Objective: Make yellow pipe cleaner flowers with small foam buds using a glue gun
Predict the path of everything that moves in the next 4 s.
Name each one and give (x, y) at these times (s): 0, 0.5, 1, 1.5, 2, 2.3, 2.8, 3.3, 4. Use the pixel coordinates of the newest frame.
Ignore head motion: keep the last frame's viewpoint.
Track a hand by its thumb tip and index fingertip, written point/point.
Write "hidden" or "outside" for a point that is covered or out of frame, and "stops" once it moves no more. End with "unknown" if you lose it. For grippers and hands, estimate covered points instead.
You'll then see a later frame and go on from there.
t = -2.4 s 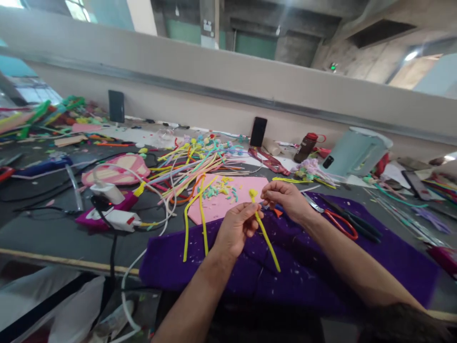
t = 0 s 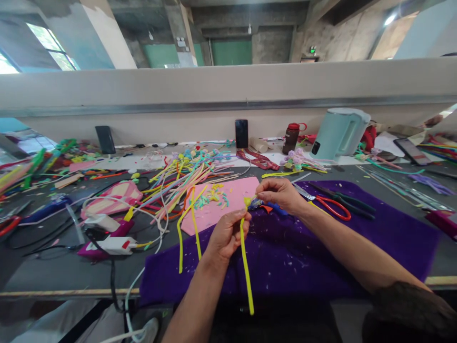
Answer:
yellow pipe cleaner flower: (244, 254) (241, 263) (240, 264) (240, 265) (238, 265) (238, 266) (257, 246) (252, 229) (250, 224)
left hand: (246, 212)/(249, 218) (251, 218)/(252, 229) (252, 219)/(252, 229) (252, 220)/(252, 230) (251, 219)/(252, 229) (251, 219)/(252, 229) (239, 209)/(246, 213) (239, 209)/(246, 210) (243, 211)/(245, 213)
right hand: (260, 196)/(260, 196) (261, 205)/(260, 205) (260, 209)/(258, 210) (260, 209)/(258, 209) (260, 210)/(258, 210) (260, 206)/(256, 207) (256, 198)/(257, 204) (247, 225)/(251, 227) (251, 207)/(247, 204)

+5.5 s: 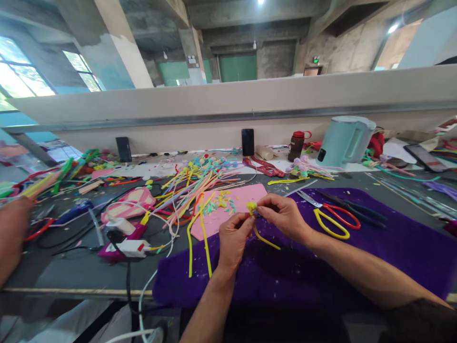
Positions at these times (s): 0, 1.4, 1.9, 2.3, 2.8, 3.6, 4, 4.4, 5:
yellow pipe cleaner flower: (257, 232) (252, 237) (215, 251) (219, 249) (219, 246) (249, 233) (256, 229) (255, 230) (253, 232)
left hand: (254, 218)/(255, 219) (231, 218)/(237, 218) (196, 222)/(203, 221) (207, 221)/(212, 221) (208, 222)/(214, 221) (237, 207)/(240, 207) (250, 204)/(251, 206) (249, 206)/(251, 210) (246, 204)/(248, 213)
right hand: (259, 210)/(257, 211) (263, 244)/(270, 253) (261, 221)/(268, 227) (244, 200)/(247, 204) (231, 213)/(232, 213) (250, 211)/(247, 205) (257, 205)/(256, 206) (254, 210)/(254, 211) (262, 198)/(258, 194)

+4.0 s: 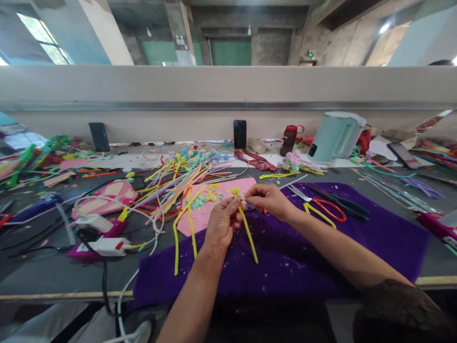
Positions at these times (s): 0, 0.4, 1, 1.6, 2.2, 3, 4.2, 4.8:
left hand: (240, 200)/(241, 202) (240, 202)/(241, 206) (236, 200)/(238, 209) (238, 201)/(240, 210) (243, 205)/(243, 212) (244, 206)/(244, 213) (242, 207)/(243, 206) (242, 205)/(241, 208)
right hand: (247, 201)/(247, 202) (245, 206)/(244, 208) (253, 193)/(249, 190) (244, 209)/(242, 206) (246, 208)/(246, 209) (251, 209)/(248, 208) (248, 209)/(247, 210) (251, 203)/(250, 205)

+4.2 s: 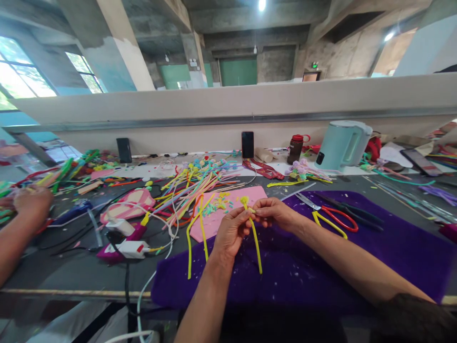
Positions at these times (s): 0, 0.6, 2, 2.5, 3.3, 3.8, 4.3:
yellow pipe cleaner flower: (255, 233) (253, 234) (242, 237) stops
blue glue gun: hidden hidden (289, 193) (287, 195) (279, 201) stops
small foam bud: (252, 211) (254, 212) (241, 212) (243, 212) (244, 213) stops
left hand: (251, 213)/(252, 212) (252, 211)/(250, 213) (238, 211)/(240, 213) (240, 212)/(241, 213) (243, 213)/(242, 215) stops
right hand: (257, 214)/(256, 215) (260, 208)/(259, 211) (289, 200)/(283, 199) (283, 215)/(278, 209) (279, 220)/(279, 220) (280, 219)/(282, 222) (280, 219)/(282, 224)

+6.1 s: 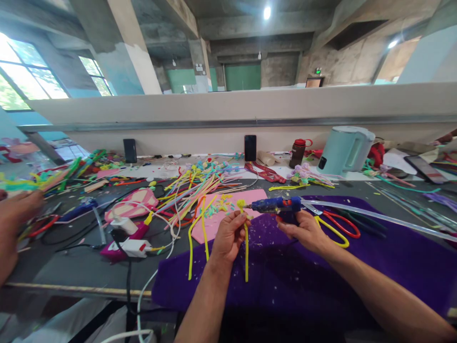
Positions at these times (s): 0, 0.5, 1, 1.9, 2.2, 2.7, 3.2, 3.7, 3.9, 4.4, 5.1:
yellow pipe cleaner flower: (246, 240) (246, 240) (246, 240) (245, 246) (247, 246) (246, 245) (246, 255) (246, 256) (246, 256) (246, 257) (246, 252)
blue glue gun: (281, 207) (280, 207) (279, 207) (264, 206) stops
small foam bud: (248, 214) (249, 215) (248, 215) (249, 218) (249, 219) (250, 216) (263, 209) hidden hidden hidden hidden
left hand: (247, 215)/(246, 218) (247, 216)/(245, 218) (247, 216)/(245, 218) (245, 216)/(246, 219) (248, 216)/(248, 218) (249, 217)/(250, 219) (257, 223)/(260, 229) (260, 225)/(262, 232) (260, 225)/(262, 232) (262, 226)/(263, 233) (258, 224)/(261, 229)
right hand: (280, 226)/(282, 226) (281, 227)/(281, 227) (280, 227)/(280, 228) (264, 212)/(268, 208) (253, 226)/(252, 221) (259, 218)/(254, 218) (269, 208)/(266, 209) (268, 217)/(265, 221) (268, 216)/(265, 220) (269, 217)/(267, 220) (271, 211)/(262, 209)

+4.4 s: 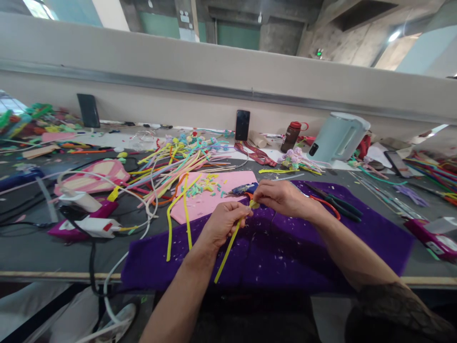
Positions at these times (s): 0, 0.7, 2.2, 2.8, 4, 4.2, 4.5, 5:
yellow pipe cleaner flower: (231, 240) (232, 236) (235, 232) (235, 231) (229, 237) stops
left hand: (251, 209)/(251, 216) (247, 207)/(249, 212) (241, 201)/(244, 206) (244, 201)/(242, 207) (247, 205)/(245, 210) (247, 205)/(246, 211) (248, 206)/(247, 212) (246, 203)/(244, 209)
right hand: (260, 199)/(257, 203) (262, 194)/(252, 192) (254, 198)/(247, 181) (248, 199)/(244, 201) (250, 197)/(251, 204) (249, 198)/(250, 204) (249, 199)/(250, 204) (250, 200)/(245, 203)

